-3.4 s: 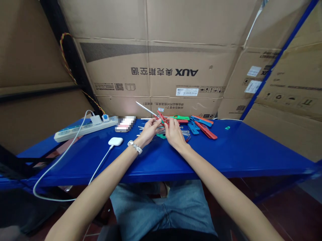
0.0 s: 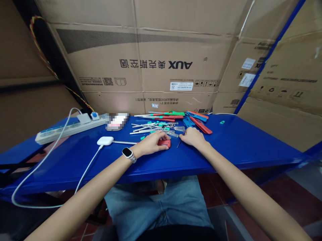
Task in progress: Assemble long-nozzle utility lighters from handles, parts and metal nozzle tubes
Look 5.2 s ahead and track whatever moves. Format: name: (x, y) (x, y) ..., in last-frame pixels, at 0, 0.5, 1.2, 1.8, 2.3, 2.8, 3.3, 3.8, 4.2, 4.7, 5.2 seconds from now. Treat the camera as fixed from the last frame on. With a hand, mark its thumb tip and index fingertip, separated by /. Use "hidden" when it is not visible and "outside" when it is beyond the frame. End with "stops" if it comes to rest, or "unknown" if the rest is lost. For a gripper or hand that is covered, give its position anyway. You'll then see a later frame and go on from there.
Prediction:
purple-handled screwdriver: (182, 138) (170, 124) (168, 128) stops
right hand: (180, 135)/(185, 136) (168, 124)/(170, 123) (164, 125)/(166, 126) (162, 126)/(164, 127) (163, 128)/(172, 129) (160, 126)/(167, 126) (163, 126)/(165, 128) (165, 125)/(164, 129) (162, 124)/(171, 126) stops

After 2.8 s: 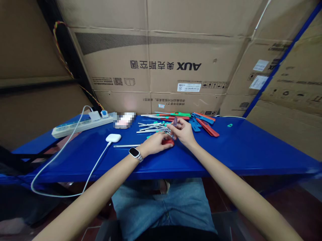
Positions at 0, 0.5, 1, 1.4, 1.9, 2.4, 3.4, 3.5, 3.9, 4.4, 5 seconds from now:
left hand: (173, 145)/(172, 142) (174, 145)/(172, 142) (174, 145)/(172, 143) (174, 145)/(172, 143) (174, 145)/(173, 142) (174, 145)/(172, 142) (179, 120)/(175, 119) (179, 120)/(172, 119) (180, 121)/(177, 120) (180, 121)/(178, 121) (179, 122)/(174, 120)

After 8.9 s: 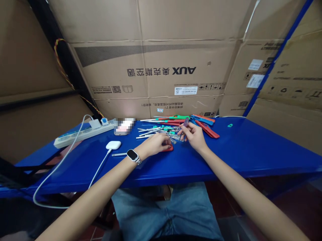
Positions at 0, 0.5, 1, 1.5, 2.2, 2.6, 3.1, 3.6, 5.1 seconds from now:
red long-nozzle lighter: (156, 151) (156, 151) (156, 151) (156, 151) (156, 151) (154, 149) (160, 139) (164, 125) (163, 119)
purple-handled screwdriver: (184, 128) (185, 126) (185, 126) (194, 136) (194, 139) stops
left hand: (170, 147)/(170, 147) (169, 146)/(171, 146) (174, 148)/(172, 146) (169, 139)/(169, 138) (154, 139)/(155, 140) (151, 130)/(151, 132) (139, 113)/(140, 116) (169, 125)/(167, 127) (159, 119)/(157, 122)
right hand: (180, 125)/(179, 128) (181, 125)/(182, 130) (181, 126)/(181, 126) (188, 135)/(189, 137) (174, 140)/(173, 139) (161, 154)/(159, 144) (163, 143)/(160, 135) (167, 130)/(166, 128) (171, 125)/(163, 119)

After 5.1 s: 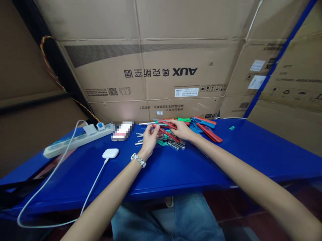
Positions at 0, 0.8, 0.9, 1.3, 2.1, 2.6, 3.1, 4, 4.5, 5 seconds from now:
red lighter handle half-shell: (169, 135) (173, 133) (174, 127) (194, 125) (204, 130) hidden hidden hidden hidden hidden
red long-nozzle lighter: hidden hidden hidden hidden hidden (172, 121) (172, 122) (161, 153) (161, 145) (167, 153)
left hand: (161, 125)/(158, 127) (168, 125)/(165, 127) (176, 124)/(172, 126) (193, 116)/(189, 120) (190, 132)/(189, 135) (174, 143)/(174, 140) (172, 142)/(172, 136) (157, 156)/(160, 153) (160, 147)/(161, 144) (170, 158)/(167, 152)
right hand: (172, 130)/(164, 123) (171, 127)/(169, 124) (174, 127)/(172, 124) (197, 134)/(190, 122) (199, 123)/(197, 121) (181, 124)/(179, 124) (179, 122)/(177, 122) (175, 155)/(172, 157) (175, 145)/(174, 147) (187, 146)/(183, 142)

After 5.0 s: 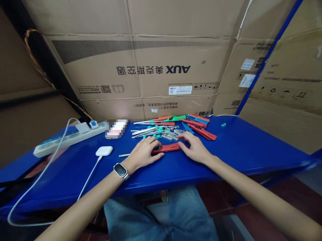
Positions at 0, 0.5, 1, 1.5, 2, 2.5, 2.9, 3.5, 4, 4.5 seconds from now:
purple-handled screwdriver: (189, 143) (188, 143) (170, 125) (170, 131) stops
red long-nozzle lighter: (160, 149) (161, 149) (156, 150) (154, 149) stops
left hand: (164, 153)/(161, 148) (175, 150)/(172, 147) (174, 149)/(170, 147) stops
right hand: (180, 142)/(177, 138) (182, 138)/(186, 141) (166, 125)/(170, 123) (166, 131)/(170, 131) (165, 134)/(173, 134) (166, 134)/(176, 133) (165, 134)/(168, 135) (164, 132)/(173, 132) (168, 130)/(166, 132) (168, 131)/(169, 133)

